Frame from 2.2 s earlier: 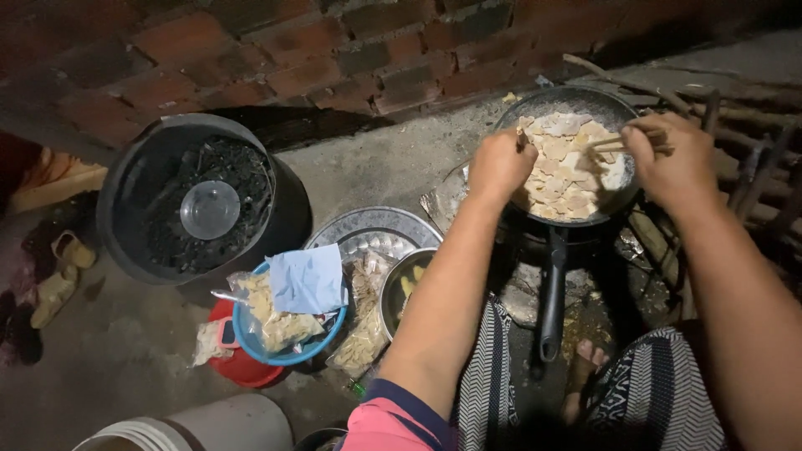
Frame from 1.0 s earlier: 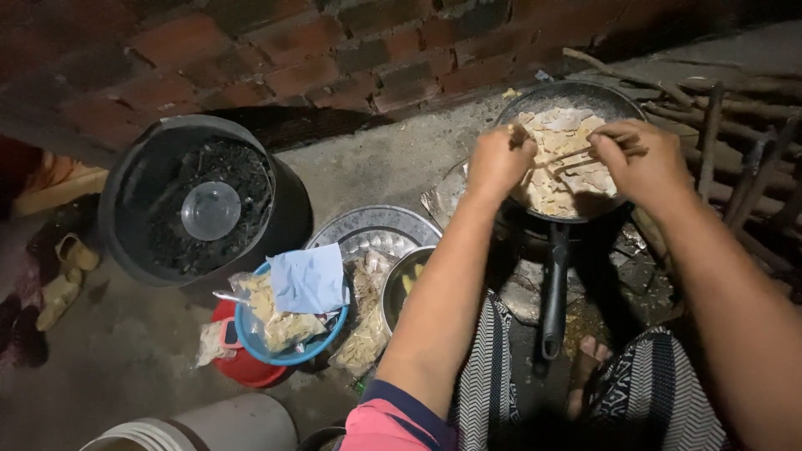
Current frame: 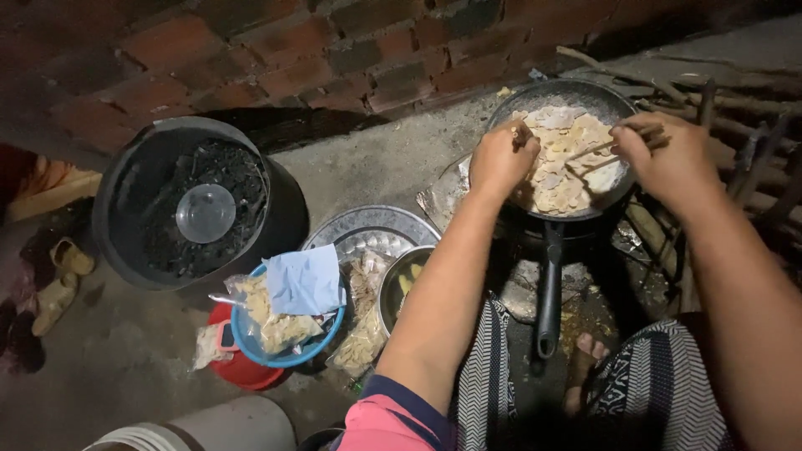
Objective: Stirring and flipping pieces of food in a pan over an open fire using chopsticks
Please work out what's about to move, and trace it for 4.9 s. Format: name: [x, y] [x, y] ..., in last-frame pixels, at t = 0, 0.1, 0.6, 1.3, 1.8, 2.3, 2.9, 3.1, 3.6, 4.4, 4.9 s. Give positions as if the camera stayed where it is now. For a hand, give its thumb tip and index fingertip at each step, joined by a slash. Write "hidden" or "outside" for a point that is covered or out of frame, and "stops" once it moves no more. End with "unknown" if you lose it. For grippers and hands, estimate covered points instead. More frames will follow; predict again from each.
pair of wooden chopsticks: [610, 150] [608, 145] [622, 146] [624, 132] [609, 139] [600, 145] [563, 165] [570, 150] [584, 134] [589, 127] [600, 113]
pair of wooden chopsticks: [520, 138] [520, 138] [524, 142] [537, 146] [524, 143] [514, 135] [495, 132] [496, 129] [498, 131] [506, 131] [513, 142]
pale sugar-coated food slices: [568, 159] [568, 160] [567, 159] [567, 160] [567, 160] [563, 159] [551, 157] [551, 158] [551, 160] stops
left hand: [532, 144]/[530, 149] [532, 144]/[532, 152] [536, 145]/[531, 149] [550, 146]/[551, 149] [543, 143]/[540, 148] [527, 139]/[528, 146] [508, 140]/[498, 144] [501, 136]/[497, 135] [502, 134]/[501, 137] [519, 126]/[519, 130] [534, 134]/[532, 140]
right hand: [619, 132]/[617, 136] [620, 129]/[617, 132] [635, 123]/[634, 133] [639, 111]/[636, 119] [618, 123]/[614, 133] [607, 128]/[605, 129] [563, 152]/[559, 155] [575, 141]/[571, 139] [586, 130]/[583, 127] [597, 118]/[591, 116] [608, 107]/[605, 110]

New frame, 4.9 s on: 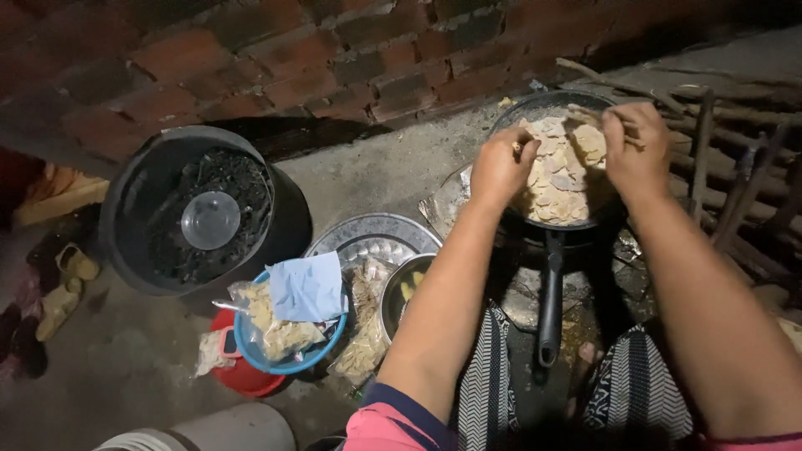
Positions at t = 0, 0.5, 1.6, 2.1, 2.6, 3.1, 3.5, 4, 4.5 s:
pair of wooden chopsticks: [601, 121] [587, 133] [613, 132] [607, 126] [620, 129] [630, 125] [611, 133] [591, 137] [587, 138]
right hand: [609, 116]/[606, 119] [588, 128]/[586, 130] [625, 120]/[615, 130] [632, 108]/[615, 121] [645, 108]/[634, 122] [655, 101]/[638, 120] [628, 113]/[618, 125] [607, 124]/[597, 131] [599, 128]/[589, 132]

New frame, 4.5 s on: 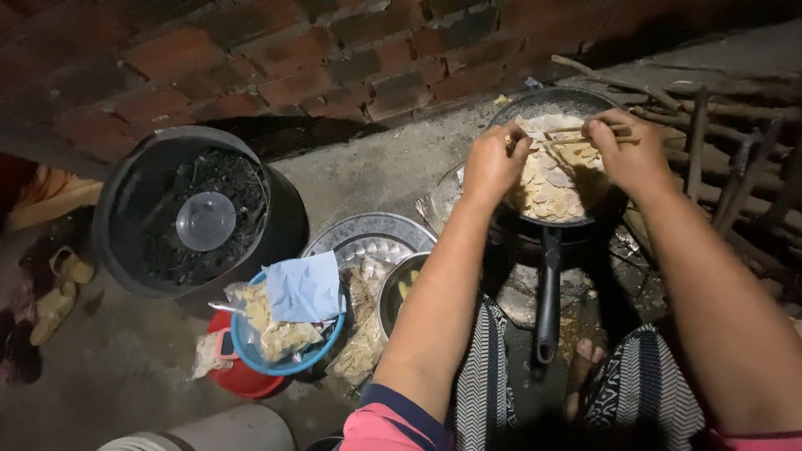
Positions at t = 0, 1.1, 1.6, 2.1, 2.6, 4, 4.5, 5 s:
pair of wooden chopsticks: [583, 135] [603, 136] [592, 124] [596, 142] [630, 137] [620, 132] [600, 161] [590, 165]
pair of wooden chopsticks: [510, 144] [501, 138] [508, 144] [511, 147] [508, 144] [498, 137] [514, 166] [496, 137]
pale sugar-coated food slices: [554, 169] [560, 167] [558, 169] [556, 164] [559, 163] [556, 160] [555, 159] [551, 153]
left hand: [529, 141]/[524, 140] [512, 131]/[513, 128] [528, 139]/[526, 139] [524, 146]/[518, 145] [511, 146]/[509, 155] [503, 140]/[503, 155] [521, 150]/[514, 171] [503, 142]/[501, 158]
right hand: [594, 125]/[584, 129] [627, 110]/[613, 119] [608, 113]/[599, 114] [608, 126]/[601, 123] [615, 136]/[618, 136] [619, 134]/[617, 126] [602, 140]/[597, 137] [590, 154]/[584, 149]

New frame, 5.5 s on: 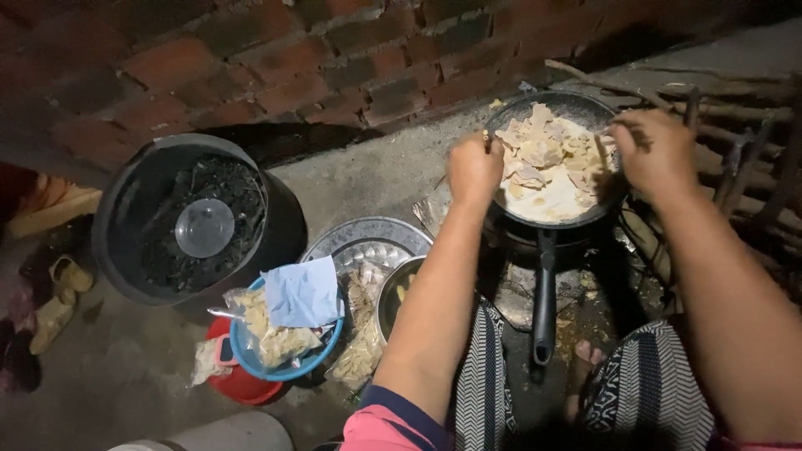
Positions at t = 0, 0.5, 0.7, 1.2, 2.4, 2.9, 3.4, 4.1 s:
pair of wooden chopsticks: [617, 135] [601, 132] [625, 135] [578, 152] [582, 142] [591, 141] [565, 137] [539, 155]
pair of wooden chopsticks: [487, 142] [507, 156] [483, 139] [478, 141] [481, 146] [476, 140] [483, 145] [473, 145]
pale sugar-coated food slices: [549, 154] [551, 155] [550, 156] [543, 163] [545, 165] [546, 159] [535, 162] [526, 169]
right hand: [618, 128]/[615, 123] [607, 119]/[601, 115] [616, 125]/[613, 120] [580, 131]/[570, 137] [582, 120]/[574, 123] [595, 117]/[599, 115] [569, 123]/[564, 122] [540, 143]/[538, 140]

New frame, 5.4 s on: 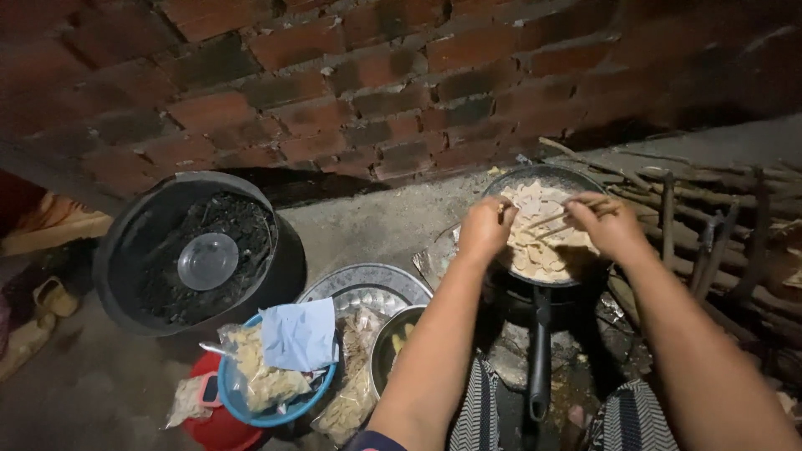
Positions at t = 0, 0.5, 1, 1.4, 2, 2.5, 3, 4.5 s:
pair of wooden chopsticks: [566, 219] [580, 234] [594, 217] [587, 219] [605, 223] [581, 207] [566, 214] [590, 212]
pair of wooden chopsticks: [503, 213] [519, 226] [511, 216] [507, 211] [509, 209] [511, 213] [515, 219] [499, 208]
left hand: [515, 210]/[513, 210] [533, 223]/[525, 227] [519, 212]/[511, 223] [529, 207]/[527, 211] [524, 210]/[524, 216] [529, 211]/[528, 214] [517, 202]/[518, 207] [509, 206]/[503, 219]
right hand: [568, 207]/[568, 201] [586, 211]/[585, 218] [598, 207]/[595, 209] [584, 213]/[581, 208] [598, 213]/[596, 215] [584, 202]/[581, 203] [570, 202]/[566, 201] [587, 211]/[583, 210]

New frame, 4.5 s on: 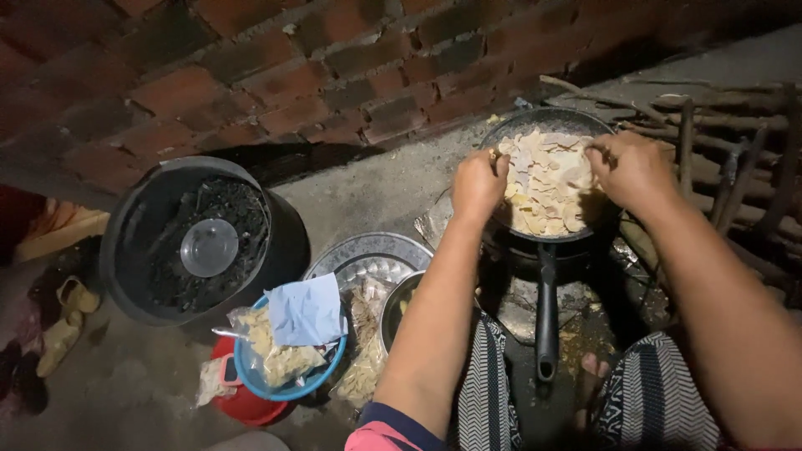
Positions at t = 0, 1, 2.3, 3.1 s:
pair of wooden chopsticks: [597, 153] [627, 161] [563, 178] [540, 167]
pair of wooden chopsticks: [495, 160] [504, 168] [491, 161] [513, 183]
left hand: [505, 157]/[500, 172] [524, 173]/[517, 187] [504, 168]/[496, 173] [504, 171]/[498, 175]
right hand: [592, 152]/[589, 151] [637, 136]/[635, 137] [554, 168]/[553, 164] [541, 161]/[537, 151]

